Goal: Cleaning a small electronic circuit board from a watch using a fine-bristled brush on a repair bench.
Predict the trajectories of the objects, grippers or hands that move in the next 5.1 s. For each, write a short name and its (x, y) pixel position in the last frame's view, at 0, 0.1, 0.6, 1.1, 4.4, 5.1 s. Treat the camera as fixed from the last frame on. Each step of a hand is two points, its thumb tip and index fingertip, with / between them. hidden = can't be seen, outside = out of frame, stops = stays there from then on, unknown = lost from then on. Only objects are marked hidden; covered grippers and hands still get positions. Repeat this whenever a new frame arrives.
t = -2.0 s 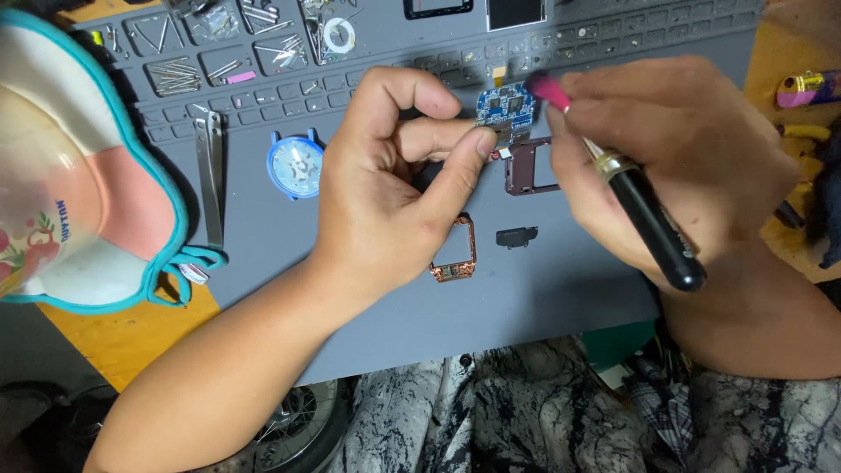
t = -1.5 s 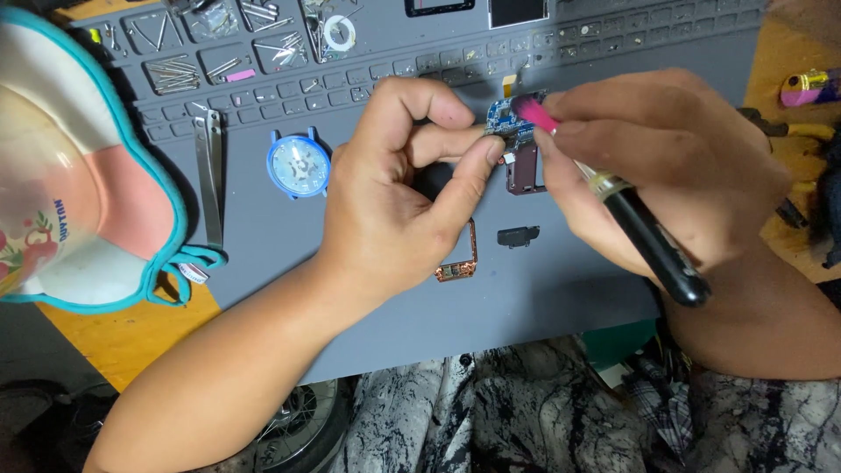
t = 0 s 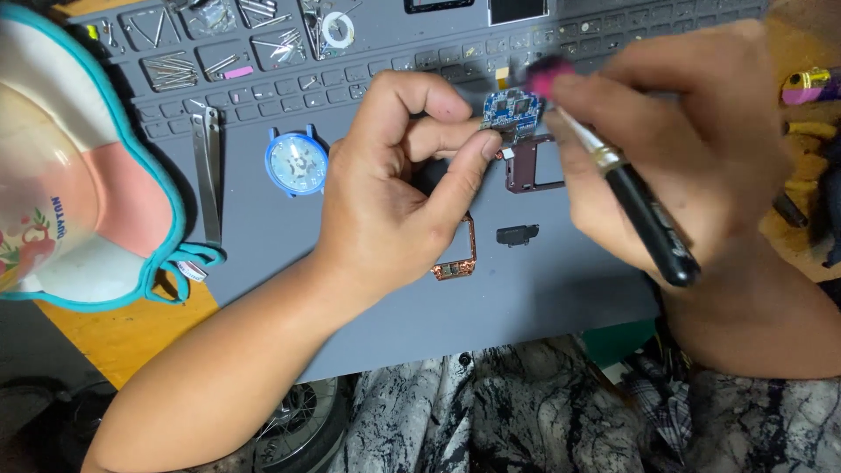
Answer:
small blue circuit board: (513, 113) (521, 113) (505, 108) (504, 122) (521, 142) (497, 95)
pink-bristled brush with black handle: (612, 168) (605, 219) (654, 185) (653, 200) hidden (626, 190)
left hand: (488, 145)/(450, 120) (492, 145)/(459, 120) (481, 139)/(450, 88) (478, 158)/(452, 91) (495, 165)/(471, 95) (469, 131)/(457, 91)
right hand: (552, 97)/(554, 96) (531, 127)/(534, 128) (547, 147)/(565, 122) (565, 167)/(573, 153) unknown

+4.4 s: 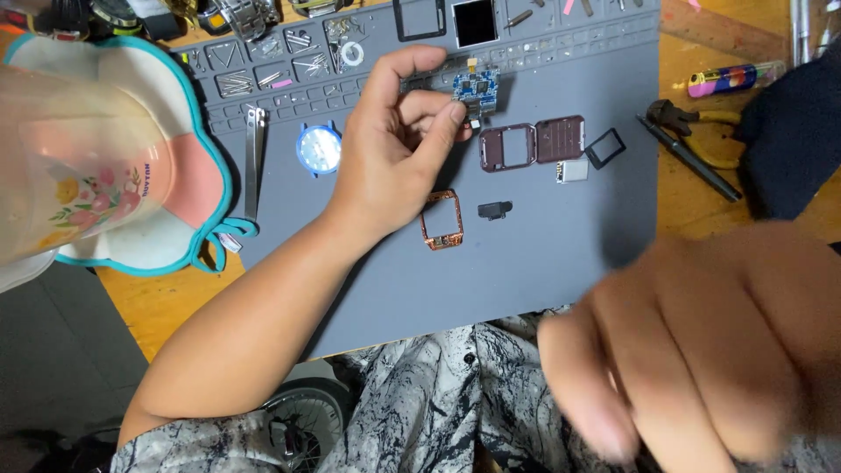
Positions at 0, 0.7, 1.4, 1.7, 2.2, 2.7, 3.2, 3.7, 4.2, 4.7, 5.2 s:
small blue circuit board: (476, 91) (458, 63) (462, 70) (458, 69) (464, 71) (469, 75) (468, 80) (464, 71) (467, 86) (471, 94) (462, 83)
pink-bristled brush with black handle: hidden (549, 115) (536, 111) (544, 100) (545, 99) (523, 125) (517, 152) (555, 126) (543, 149) (592, 127) (560, 105)
left hand: (459, 108)/(439, 60) (440, 88)/(431, 64) (446, 92)/(443, 72) (444, 93)/(444, 67) (447, 99)/(441, 73) (452, 105)/(441, 92) (449, 101)/(437, 90) (446, 108)/(442, 79) (450, 121)/(454, 78) (459, 132)/(450, 78) (454, 123)/(442, 75)
right hand: (784, 340)/(790, 360) (493, 94)/(492, 86) (486, 92)/(493, 91) (492, 88)/(498, 82) (495, 75)/(502, 65) (489, 92)/(483, 83) (481, 117)/(478, 112) (498, 98)/(499, 80) (491, 125)/(490, 118) (532, 130)/(513, 106) (506, 101)/(520, 78)

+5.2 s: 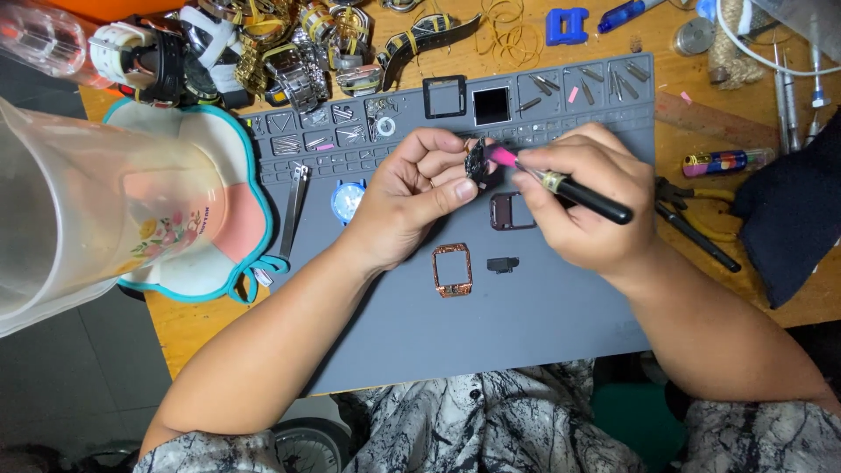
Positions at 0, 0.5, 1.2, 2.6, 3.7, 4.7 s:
pink-bristled brush with black handle: (557, 185) (546, 197) (581, 178) (563, 222) (577, 209) (578, 180)
left hand: (469, 192)/(461, 154) (468, 190)/(461, 153) (473, 195)/(466, 154) (448, 170)/(447, 120) (458, 180)/(452, 130) (461, 187)/(452, 124)
right hand: (513, 179)/(525, 162) (511, 187)/(517, 174) (530, 179)/(538, 160) (512, 203)/(523, 185) (522, 195)/(536, 179) (538, 177)/(540, 167)

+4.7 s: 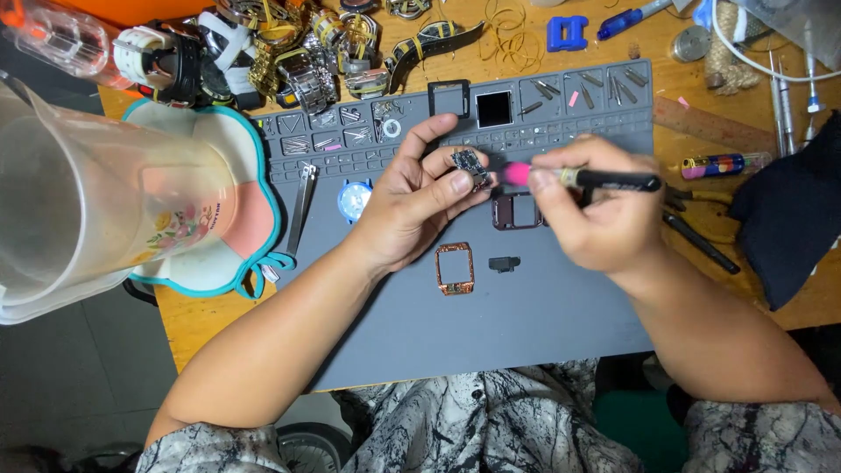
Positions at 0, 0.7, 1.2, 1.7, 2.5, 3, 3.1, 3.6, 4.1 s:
small blue circuit board: (472, 167) (487, 181) (488, 182) (477, 173) (472, 179) stops
pink-bristled brush with black handle: (576, 177) (580, 173) (567, 182) (569, 202) (576, 196) (558, 196) (559, 194) (542, 212) (546, 210)
left hand: (463, 185)/(454, 124) (477, 203)/(475, 127) (478, 208)/(471, 127) (487, 206)/(462, 141) (462, 175)/(453, 126) (464, 177)/(450, 125) stops
right hand: (537, 174)/(539, 165) (529, 175)/(534, 162) (522, 187)/(527, 171) (519, 196)/(529, 180) (520, 191)/(532, 172) (509, 191)/(530, 169) (512, 185)/(532, 166) (496, 207)/(512, 183) (502, 204)/(517, 182)

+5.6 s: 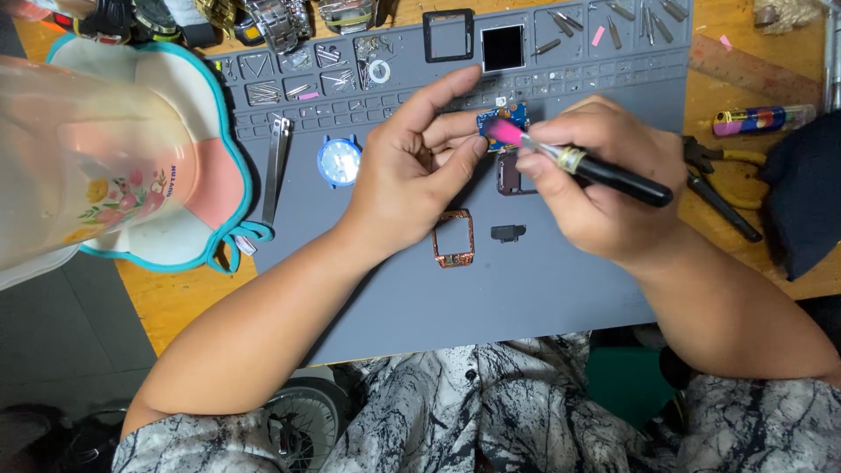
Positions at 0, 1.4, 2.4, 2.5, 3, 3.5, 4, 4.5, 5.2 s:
small blue circuit board: (502, 129) (496, 154) (500, 152) (498, 150) (498, 146) (498, 149) (498, 149) (495, 149) (501, 159)
pink-bristled brush with black handle: (577, 162) (600, 160) (599, 183) (632, 159) (581, 211) (641, 147) (576, 192) (631, 154) (626, 174)
left hand: (484, 146)/(474, 73) (470, 161)/(490, 69) (473, 165)/(493, 62) (473, 161)/(492, 61) (469, 160)/(495, 73) (471, 164)/(497, 91) (471, 163)/(494, 94) (472, 162)/(490, 91) (480, 174)/(495, 96)
right hand: (524, 148)/(541, 131) (548, 149)/(559, 137) (548, 158)/(562, 159) (578, 143)/(588, 133) (534, 176)/(540, 170) (579, 137)/(586, 130) (533, 170)/(533, 161) (568, 144)/(580, 135) (558, 165)/(571, 141)

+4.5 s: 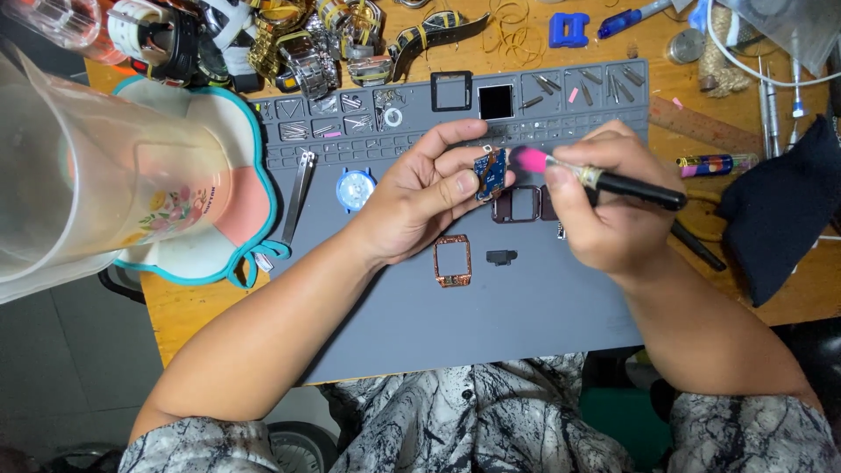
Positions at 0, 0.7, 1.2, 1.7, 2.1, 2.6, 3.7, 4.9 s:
pink-bristled brush with black handle: (595, 179) (592, 193) (570, 187) (602, 183) (587, 208) (584, 180) (577, 207) (585, 180)
left hand: (471, 184)/(486, 130) (478, 194)/(489, 135) (474, 186)/(491, 127) (473, 188)/(493, 130) (472, 186)/(492, 128) (471, 186)/(493, 128) (470, 178)/(457, 90) (472, 183)/(472, 103)
right hand: (547, 171)/(556, 164) (539, 186)/(549, 167) (532, 176)/(542, 162) (548, 176)/(557, 170) (532, 199)/(544, 183) (542, 165)/(555, 154) (526, 196)/(538, 181) (541, 172)/(552, 157)

